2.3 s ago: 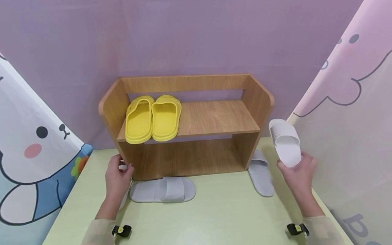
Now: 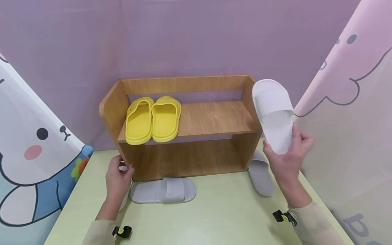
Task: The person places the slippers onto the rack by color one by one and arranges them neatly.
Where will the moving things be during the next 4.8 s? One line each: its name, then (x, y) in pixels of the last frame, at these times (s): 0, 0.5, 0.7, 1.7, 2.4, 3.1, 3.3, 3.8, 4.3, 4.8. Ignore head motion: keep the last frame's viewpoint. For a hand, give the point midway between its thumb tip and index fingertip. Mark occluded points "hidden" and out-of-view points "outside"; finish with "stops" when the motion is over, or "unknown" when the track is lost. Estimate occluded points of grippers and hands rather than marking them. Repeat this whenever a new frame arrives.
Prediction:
white slipper: (274, 116) (257, 113) (248, 113) (235, 113) stops
right hand: (278, 133) (263, 130) (257, 129) (242, 122) (236, 120) (234, 122) (234, 122) (236, 125) (248, 134) (257, 143)

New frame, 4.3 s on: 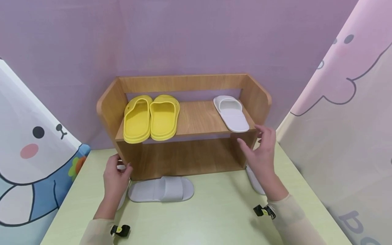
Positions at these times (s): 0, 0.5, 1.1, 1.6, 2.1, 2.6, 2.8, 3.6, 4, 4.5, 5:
white slipper: (124, 195) (124, 195) (124, 195) (124, 195) (124, 195) (124, 195) (124, 195) (124, 195) (124, 195) (120, 185) (121, 182)
left hand: (124, 159) (125, 159) (125, 159) (124, 160) (124, 159) (124, 159) (124, 159) (119, 166) (110, 175) (113, 184) (114, 190)
right hand: (246, 133) (256, 142) (253, 145) (250, 145) stops

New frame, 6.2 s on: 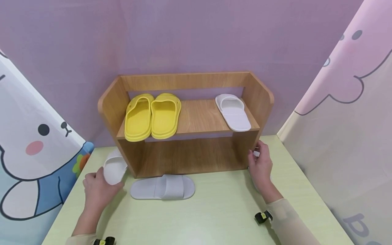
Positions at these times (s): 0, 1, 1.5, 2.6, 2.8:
white slipper: (115, 167) (103, 150) (95, 143) (76, 136) (81, 135)
left hand: (110, 177) (100, 162) (93, 158) (80, 152) (84, 150)

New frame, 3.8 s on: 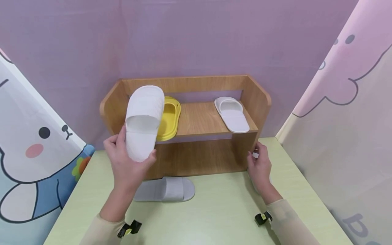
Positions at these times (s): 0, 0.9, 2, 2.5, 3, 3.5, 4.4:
white slipper: (144, 122) (186, 119) (201, 110) (201, 114) (203, 114) (205, 116) (208, 116)
left hand: (139, 139) (179, 132) (196, 121) (198, 123) (202, 125) (207, 129) (210, 129)

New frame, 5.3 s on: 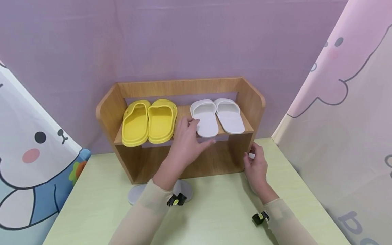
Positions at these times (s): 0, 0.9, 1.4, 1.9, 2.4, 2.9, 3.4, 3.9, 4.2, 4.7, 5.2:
gray slipper: (161, 193) (161, 193) (161, 193) (161, 193) (161, 193) (161, 191) (162, 192) (166, 193) (168, 193) (168, 193) (168, 184)
left hand: (205, 132) (186, 169) (167, 183) (158, 189) (153, 193) (151, 194) (151, 197) (151, 201) (152, 201) (153, 200) (154, 193)

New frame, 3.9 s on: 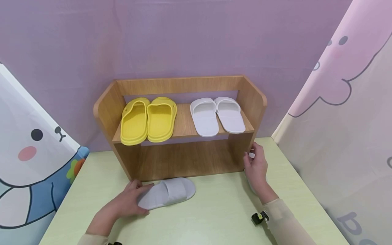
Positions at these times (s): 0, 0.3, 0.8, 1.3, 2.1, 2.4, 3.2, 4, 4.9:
gray slipper: (165, 193) (166, 193) (167, 193) (167, 184) (163, 166) (161, 163) (159, 158) (157, 158) (157, 161)
left hand: (150, 200) (150, 201) (152, 199) (153, 193) (151, 179) (150, 176) (153, 172) (151, 171) (152, 174)

